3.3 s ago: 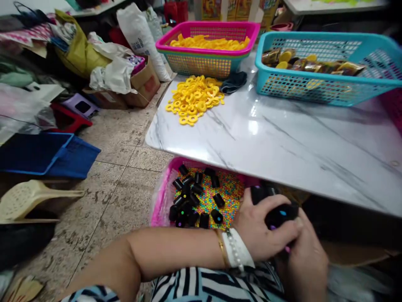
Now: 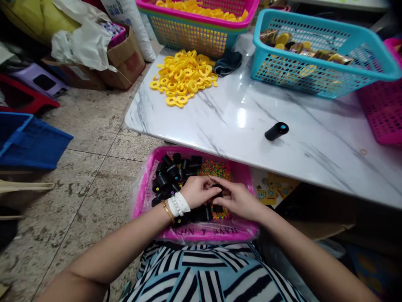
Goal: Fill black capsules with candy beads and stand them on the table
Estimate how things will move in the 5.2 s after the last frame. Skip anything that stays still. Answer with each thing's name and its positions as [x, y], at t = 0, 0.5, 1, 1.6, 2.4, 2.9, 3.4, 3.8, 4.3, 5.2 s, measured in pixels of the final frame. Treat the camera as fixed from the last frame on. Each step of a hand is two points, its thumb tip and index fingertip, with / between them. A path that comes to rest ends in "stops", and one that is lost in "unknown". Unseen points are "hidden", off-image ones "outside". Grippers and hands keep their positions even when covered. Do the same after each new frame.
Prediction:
black capsule with blue dot: [276, 131] [276, 131] [276, 131] [276, 131] [276, 131] [302, 119] [330, 105] stops
black capsule with blue dot: [217, 191] [211, 183] [216, 195] [217, 195] [261, 190] [322, 123] [345, 103] stops
black capsule with blue dot: hidden hidden hidden hidden hidden hidden hidden [214, 211] [202, 216] [207, 210]
left hand: [221, 188]/[217, 190] [221, 188]/[218, 180] [228, 209]/[222, 190] [207, 223]/[204, 208] [236, 199]/[239, 176] [300, 127]/[297, 121] [330, 119]/[308, 115] [210, 211]/[213, 214] [194, 229]/[191, 218] [200, 221]/[198, 211]
right hand: [215, 199]/[209, 177] [219, 182]/[212, 189] [216, 194]/[218, 204] [214, 200]/[218, 194] [260, 196]/[260, 184] [318, 126]/[319, 120] [352, 122]/[361, 111] [350, 149]/[346, 149] [212, 220]/[212, 213] [216, 204]/[210, 200]

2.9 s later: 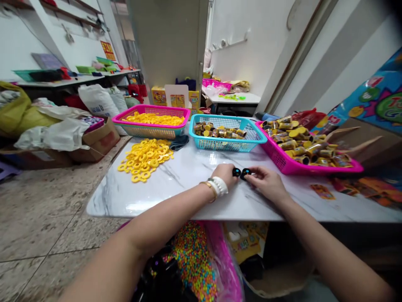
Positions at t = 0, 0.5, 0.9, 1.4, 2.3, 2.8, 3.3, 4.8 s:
black capsule with blue dot: [236, 172] [249, 159] stops
black capsule with blue dot: [246, 174] [254, 157] stops
black capsule with blue dot: hidden hidden [190, 296] outside [187, 300] [190, 293] [184, 296] [237, 195]
left hand: [237, 178]/[235, 174] [249, 171]/[239, 168] [185, 298]/outside outside outside outside/[186, 297] outside unknown
right hand: [245, 176]/[247, 171] [260, 171]/[263, 162] [266, 189]/[268, 188] outside [196, 283]/[189, 281] [198, 284]/[189, 286] outside/[183, 290] [239, 200]/[236, 189]

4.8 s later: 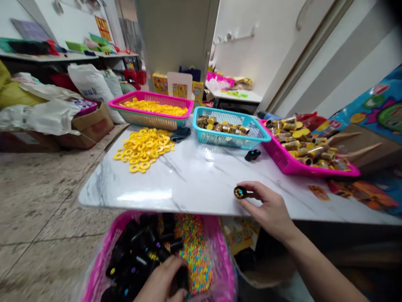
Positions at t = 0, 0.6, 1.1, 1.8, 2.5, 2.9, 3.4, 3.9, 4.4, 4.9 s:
black capsule with blue dot: [241, 193] [211, 224] [215, 220] [256, 166] stops
black capsule with blue dot: hidden [182, 294] [182, 293] [192, 256] [179, 257] [198, 266] [245, 208] [218, 238] [234, 180] [234, 180]
black capsule with purple dot: hidden hidden hidden hidden hidden hidden [185, 251] [186, 256] [187, 243] [194, 241]
right hand: [243, 198]/[242, 187] [219, 226]/[207, 221] [213, 232]/[212, 214] [251, 201]/[254, 192] [191, 280]/[189, 283] [205, 271]/[194, 263] [248, 213]/[242, 200] [219, 252]/[214, 233] [237, 193]/[241, 178] [196, 243]/[192, 231]

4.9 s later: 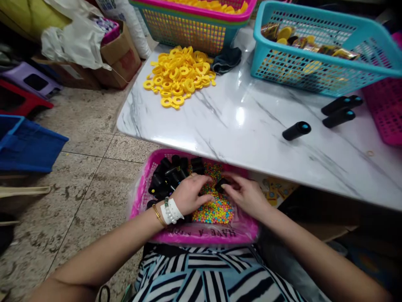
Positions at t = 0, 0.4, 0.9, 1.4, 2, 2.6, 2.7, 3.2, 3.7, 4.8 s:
black capsule with purple dot: [221, 185] [222, 189] [222, 195] [223, 203] [307, 150] stops
black capsule with purple dot: hidden hidden hidden [210, 204] [206, 199] [227, 199] [241, 201] [323, 188] [336, 153] [336, 153]
left hand: [215, 199]/[212, 184] [201, 206]/[199, 200] [201, 205]/[197, 203] [204, 208]/[209, 198] [208, 204]/[210, 195] [210, 202]/[211, 191] [206, 198]/[207, 188] [203, 182]/[201, 179] [220, 201]/[219, 188] [197, 178]/[196, 172]
right hand: [223, 186]/[220, 176] [222, 194]/[217, 190] [214, 199]/[209, 196] [229, 209]/[220, 196] [307, 167]/[334, 150] [234, 207]/[225, 195] [247, 206]/[239, 193] [311, 191]/[322, 178] [271, 201]/[275, 183] [217, 198]/[212, 197]

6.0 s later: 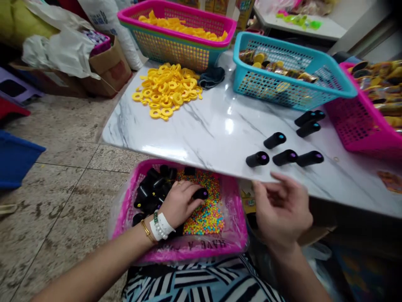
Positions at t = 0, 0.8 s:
left hand: [204, 200]/[202, 190] [193, 212]/[191, 204]
right hand: [248, 185]/[265, 171] [206, 210]/[203, 210]

